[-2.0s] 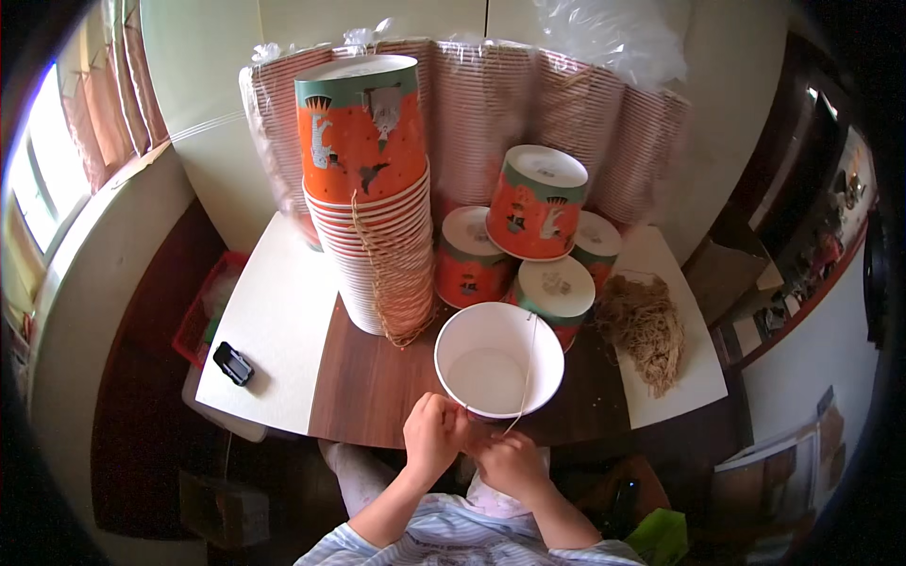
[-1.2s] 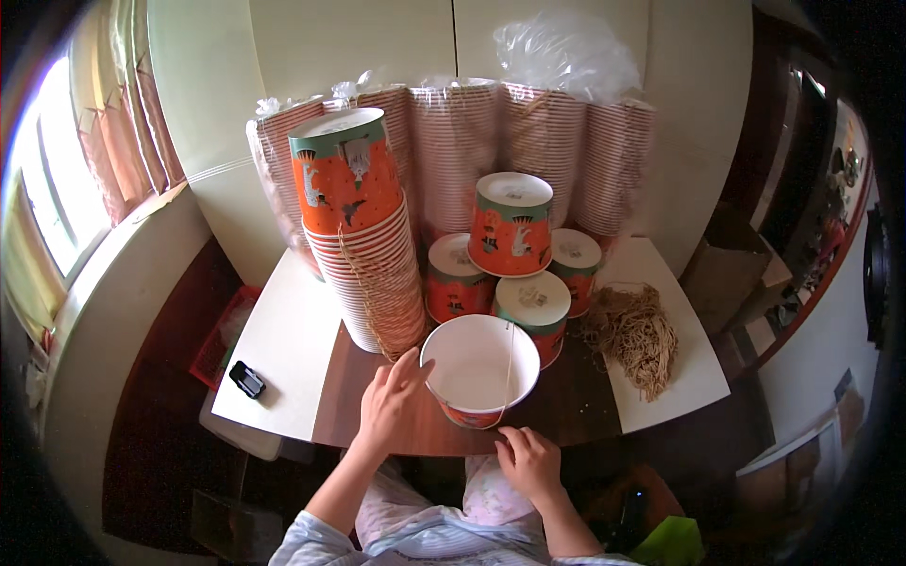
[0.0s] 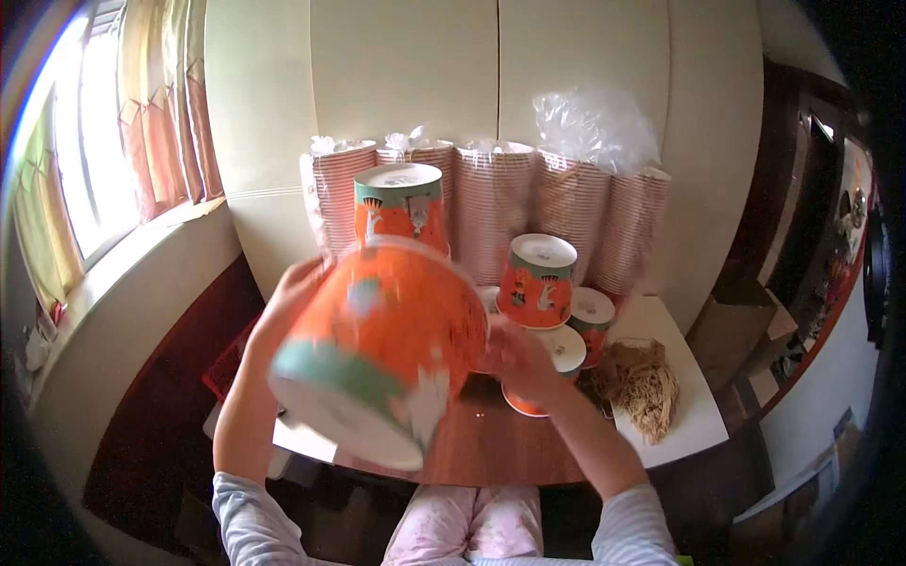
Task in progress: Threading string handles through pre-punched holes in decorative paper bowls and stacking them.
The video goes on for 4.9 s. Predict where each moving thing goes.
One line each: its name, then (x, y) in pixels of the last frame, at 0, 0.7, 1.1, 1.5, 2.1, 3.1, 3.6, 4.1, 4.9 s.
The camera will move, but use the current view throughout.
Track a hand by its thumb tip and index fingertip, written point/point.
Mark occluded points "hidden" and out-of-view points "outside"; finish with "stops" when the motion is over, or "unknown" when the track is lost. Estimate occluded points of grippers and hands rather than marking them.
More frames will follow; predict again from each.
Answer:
orange and green paper bowl: (379, 351) (395, 182) (399, 202) (401, 215) stops
orange and green paper bowl: (538, 282) (538, 282) (538, 282) (538, 282) (538, 282) (520, 345) (473, 413) (467, 396) (472, 399)
left hand: (331, 268)/(343, 261) (333, 170)/(355, 181) (352, 196)/(362, 193) (352, 216)/(359, 210) (352, 234)/(357, 223) (427, 391)/(417, 353) (417, 394)/(423, 370) (421, 398)/(417, 375) (424, 402)/(421, 375)
right hand: (473, 361)/(469, 330) (452, 199)/(441, 205) (442, 238)/(441, 251) (440, 256)/(439, 269) (440, 262)/(441, 278) (591, 318)/(582, 313) (534, 379)/(527, 372) (664, 509)/(634, 522) (532, 438)/(528, 427)

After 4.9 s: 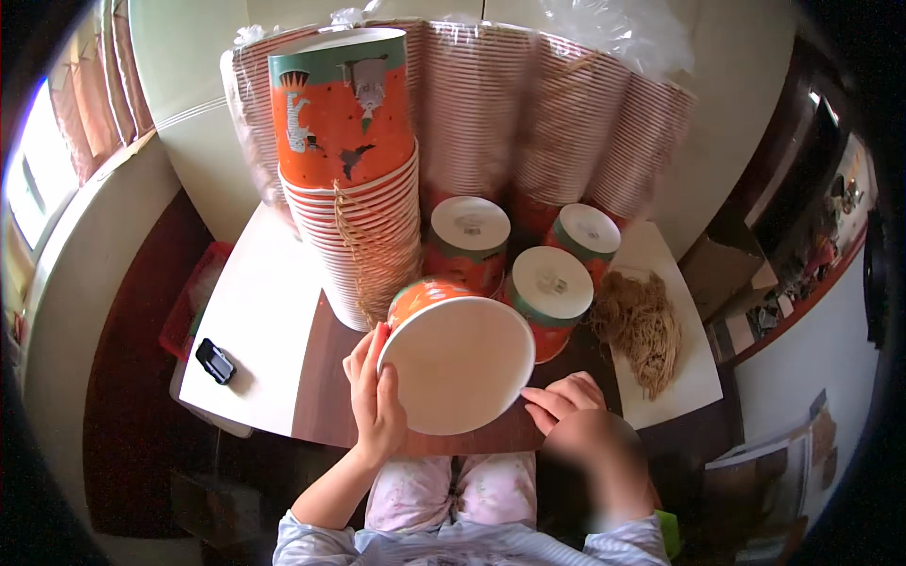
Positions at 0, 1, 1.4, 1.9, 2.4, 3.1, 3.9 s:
orange and green paper bowl: (453, 357) (481, 389) (484, 380) (484, 381) (483, 382) (457, 395) (480, 369)
left hand: (389, 368)/(383, 329) (431, 393)/(438, 381) (448, 419)/(452, 407) (460, 425)/(463, 404) (455, 435)/(457, 415) (477, 451)/(476, 438) (540, 450)/(551, 435)
right hand: (530, 406)/(527, 395) (484, 449)/(504, 358) (476, 430)/(494, 351) (481, 431)/(489, 351) (455, 432)/(483, 352) (494, 419)/(500, 361) (593, 385)/(596, 383)

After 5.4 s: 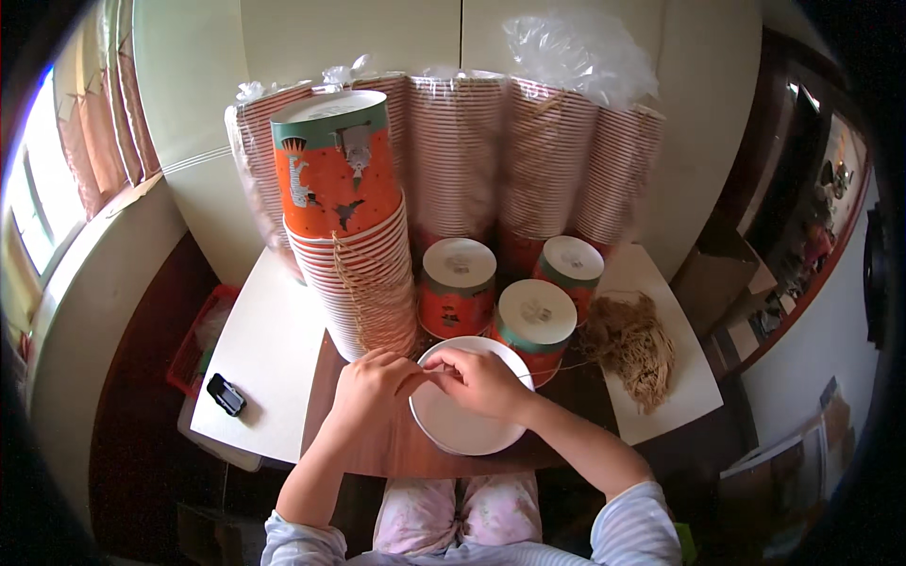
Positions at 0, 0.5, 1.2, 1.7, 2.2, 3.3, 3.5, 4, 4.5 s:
tan twine string: (524, 375) (515, 367) (508, 367) (508, 366) (508, 366) (404, 394) (424, 376) (413, 380) (400, 376)
left hand: (418, 378)/(412, 373) (413, 382)/(416, 365) (413, 391)/(416, 369) (413, 390)/(417, 369) (407, 388)/(414, 374) (353, 368)/(359, 371) (409, 384)/(415, 373) (405, 385)/(406, 386) (390, 380)/(390, 380)
right hand: (434, 373)/(429, 362) (431, 374)/(432, 370) (424, 383)/(423, 380) (424, 380)/(424, 378) (421, 381)/(421, 379) (421, 394)/(419, 391) (428, 384)/(426, 378) (431, 377)/(421, 375) (411, 402)/(409, 396)

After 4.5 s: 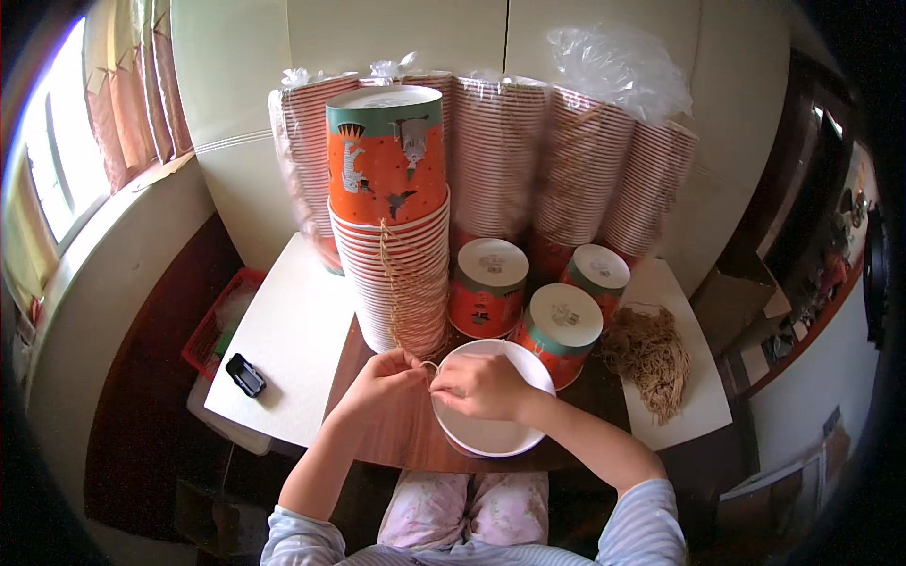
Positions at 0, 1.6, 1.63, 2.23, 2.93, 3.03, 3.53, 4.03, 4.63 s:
right hand: (440, 394)/(438, 388) (437, 378)/(436, 372) stops

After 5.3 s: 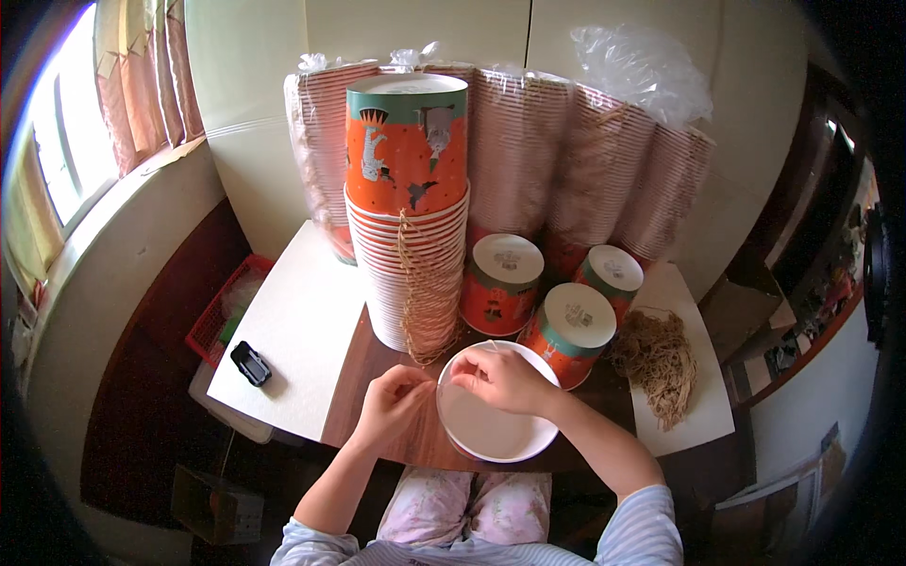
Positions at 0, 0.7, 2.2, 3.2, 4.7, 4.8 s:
orange and green paper bowl: (498, 402) (494, 369) (492, 363) (493, 366) (512, 406) (512, 406)
tan twine string: (484, 348) (467, 435) (474, 439) (482, 448) (512, 372) (511, 371)
left hand: (429, 386)/(427, 383) (438, 444)/(439, 435) (471, 414)/(475, 416) (440, 404)/(455, 388) (460, 384)/(450, 380) (458, 381)/(451, 376)
right hand: (454, 383)/(457, 375) (481, 450)/(490, 452) (453, 515)/(457, 510) (477, 552)/(483, 554) (468, 379)/(466, 373) (468, 379)/(467, 373)

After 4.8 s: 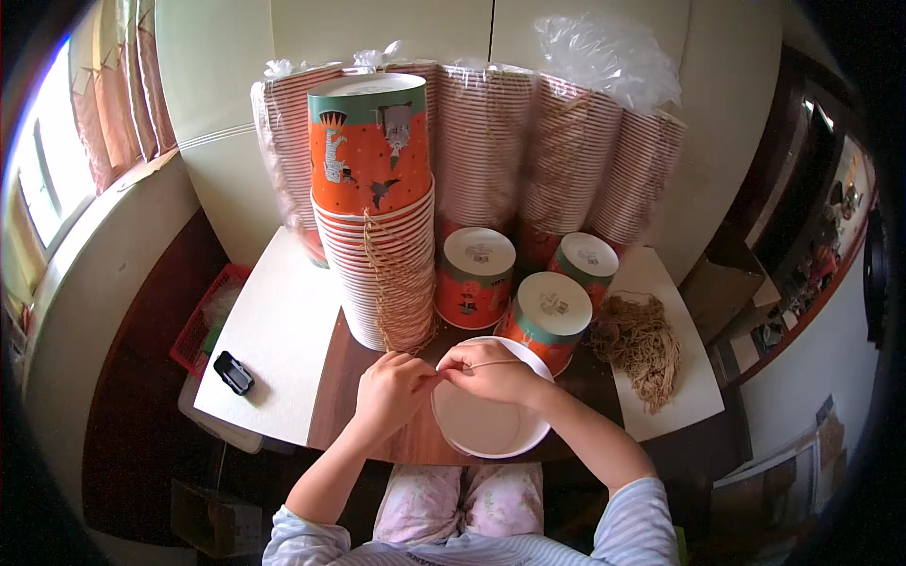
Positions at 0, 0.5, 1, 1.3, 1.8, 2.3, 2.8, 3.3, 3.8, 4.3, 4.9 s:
tan twine string: (488, 364) (488, 368) (487, 366) (487, 366) (485, 358) (475, 372) (487, 355) (486, 362) (458, 381) (438, 377) (435, 379)
left hand: (436, 377)/(429, 372) (425, 381)/(432, 369) (425, 382)/(433, 370) (429, 382)/(437, 369) (423, 400)/(427, 392) (391, 396)/(393, 401) (448, 381)/(447, 372) (432, 375)/(435, 375) (431, 385)/(428, 377) (420, 385)/(416, 372) (421, 390)/(420, 377)
right hand: (446, 374)/(445, 368) (451, 375)/(449, 372) (449, 371)/(451, 369) (447, 373)/(448, 371) (446, 381)/(443, 375) (461, 389)/(447, 364) (458, 371)/(445, 347) (458, 388)/(459, 383) (440, 389)/(441, 365) stops

